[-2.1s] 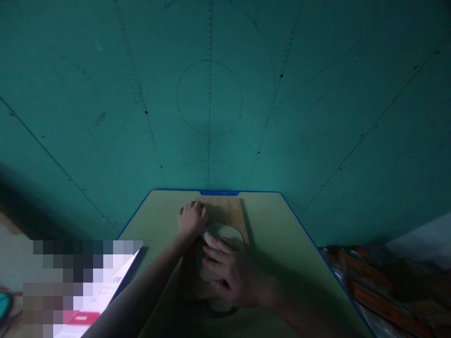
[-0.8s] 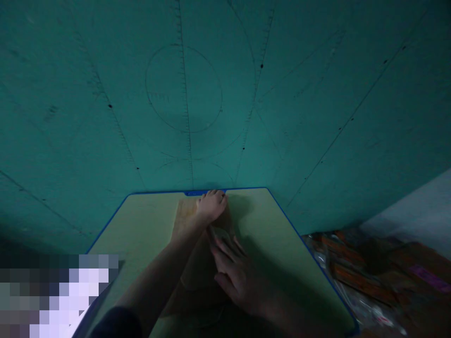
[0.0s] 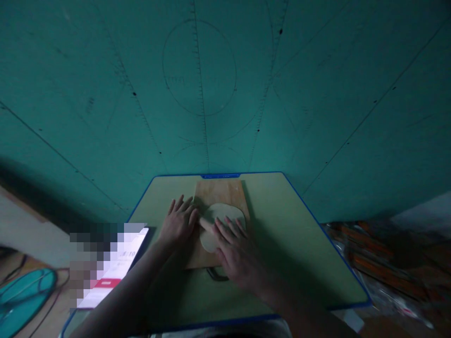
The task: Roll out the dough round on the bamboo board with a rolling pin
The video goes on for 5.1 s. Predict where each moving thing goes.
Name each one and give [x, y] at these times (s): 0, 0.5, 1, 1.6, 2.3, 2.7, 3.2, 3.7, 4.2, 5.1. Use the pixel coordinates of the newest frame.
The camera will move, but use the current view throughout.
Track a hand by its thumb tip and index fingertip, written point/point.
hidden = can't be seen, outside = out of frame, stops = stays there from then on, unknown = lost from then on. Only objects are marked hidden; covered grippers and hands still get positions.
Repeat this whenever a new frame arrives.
wooden rolling pin: [207, 225] [208, 219] [205, 241] [217, 248] [215, 242] [218, 244] [217, 242] [230, 248] [218, 243] [218, 248]
left hand: [195, 212]/[199, 207] [191, 225]/[187, 219] [183, 263]/[189, 250] [203, 302]/[223, 275] [206, 302]/[231, 278] [230, 307]/[250, 291] [230, 304]/[247, 298] [256, 314]/[261, 303] [218, 304]/[241, 284] [228, 307]/[247, 291]
right hand: [215, 250]/[209, 227] [217, 206]/[219, 198] [220, 224]/[216, 213] [226, 228]/[219, 213] [213, 218]/[206, 206] [220, 217]/[215, 209] [202, 210]/[201, 202] [228, 215]/[223, 203] [207, 210]/[205, 203] [201, 206]/[204, 203]

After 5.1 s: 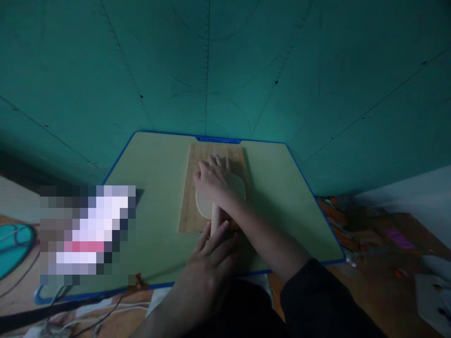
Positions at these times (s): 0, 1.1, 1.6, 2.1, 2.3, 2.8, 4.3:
wooden rolling pin: [216, 214] [214, 200] [222, 203] [214, 194] [213, 189] [211, 191] [220, 184]
left hand: [226, 266]/[245, 253] [226, 253]/[241, 251] [247, 255]/[255, 256] [181, 210]/[190, 191] [188, 197]/[190, 179] [190, 184]/[192, 173] [210, 170]/[207, 165]
right hand: [197, 170]/[199, 168] [200, 163]/[198, 160] [219, 166]/[211, 158] [240, 173]/[231, 163] [235, 170]/[226, 160] [225, 177]/[224, 163] [230, 166]/[233, 156]

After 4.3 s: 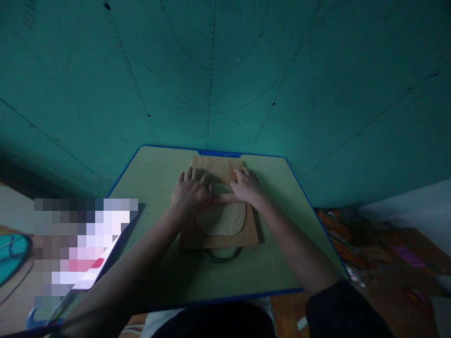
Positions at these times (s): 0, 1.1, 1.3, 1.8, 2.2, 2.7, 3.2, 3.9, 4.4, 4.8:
wooden rolling pin: [220, 198] [229, 197] [226, 197] [223, 209] [220, 211] [221, 204] [224, 214] [224, 222] [222, 227] [221, 234]
left hand: [210, 185]/[207, 179] [220, 185]/[217, 178] [217, 180]/[212, 176] [215, 201]/[217, 188] [212, 204]/[209, 188] [220, 195]/[217, 182] [215, 219]/[217, 197] [215, 236]/[216, 211] [211, 247]/[213, 220] [211, 257]/[212, 230]
right hand: [231, 179]/[233, 169] [251, 187]/[248, 176] [240, 183]/[236, 173] [222, 194]/[221, 178] [223, 202]/[223, 186] [230, 189]/[230, 177] [233, 209]/[230, 192] [231, 229]/[230, 205] [230, 239]/[228, 213] [231, 250]/[227, 221]

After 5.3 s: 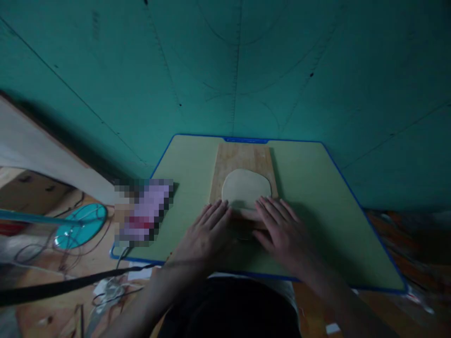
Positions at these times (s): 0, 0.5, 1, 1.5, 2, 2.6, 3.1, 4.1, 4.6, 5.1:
wooden rolling pin: [244, 214] [249, 194] [284, 172] [294, 172] [300, 170] [304, 172] [300, 171] [298, 172] [277, 178] [244, 186]
left hand: [229, 236]/[229, 209] [185, 203]/[182, 192] [248, 248]/[250, 217] [264, 175]/[257, 163] [270, 174]/[261, 169] [264, 164]/[257, 164] [261, 164]/[255, 164] [250, 214]/[252, 202] [239, 197]/[239, 199] [228, 173]/[230, 169]
right hand: [256, 227]/[253, 205] [268, 205]/[265, 196] [293, 190]/[287, 192] [302, 189]/[294, 192] [308, 191]/[299, 193] [310, 187]/[299, 190] [307, 190]/[297, 192] [305, 191]/[297, 193] [287, 193]/[282, 189] [251, 177]/[252, 177]

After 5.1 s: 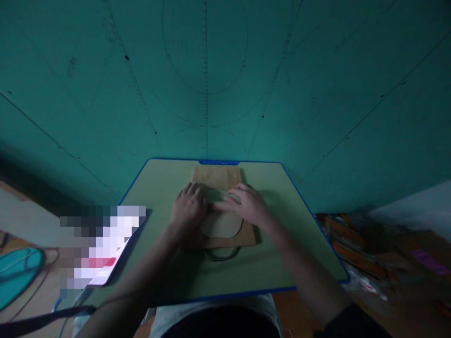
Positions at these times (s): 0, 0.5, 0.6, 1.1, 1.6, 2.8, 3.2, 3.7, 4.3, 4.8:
left hand: [203, 195]/[205, 190] [208, 205]/[205, 192] [208, 207]/[204, 192] [209, 206]/[203, 191] [218, 189]/[213, 188] [218, 190]/[211, 179] [218, 192]/[210, 185] [216, 192]/[210, 184] [217, 193]/[211, 187] [218, 196]/[214, 187]
right hand: [224, 197]/[225, 196] [233, 198]/[231, 187] [233, 200]/[230, 189] [228, 199]/[226, 190] [228, 196]/[227, 185] [231, 196]/[234, 180] [232, 197]/[231, 183] [232, 197]/[230, 182] [232, 196]/[233, 177] [231, 197]/[230, 180]

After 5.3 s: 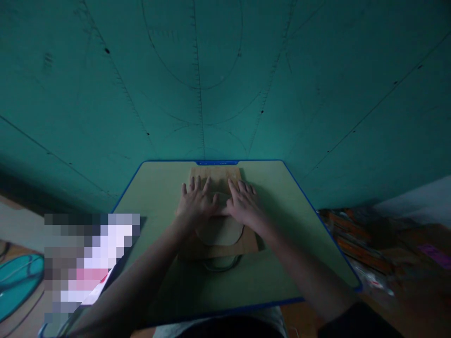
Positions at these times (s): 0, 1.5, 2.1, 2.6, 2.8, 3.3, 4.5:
left hand: [216, 199]/[212, 184] [217, 201]/[210, 186] [216, 203]/[210, 188] [213, 196]/[210, 182] [212, 185]/[208, 174] [211, 177]/[208, 173] [211, 189]/[210, 187]
right hand: [230, 201]/[229, 182] [229, 203]/[228, 183] [228, 205]/[227, 186] [234, 197]/[230, 178] [233, 188]/[229, 173] [231, 183]/[231, 172] [228, 193]/[232, 178]

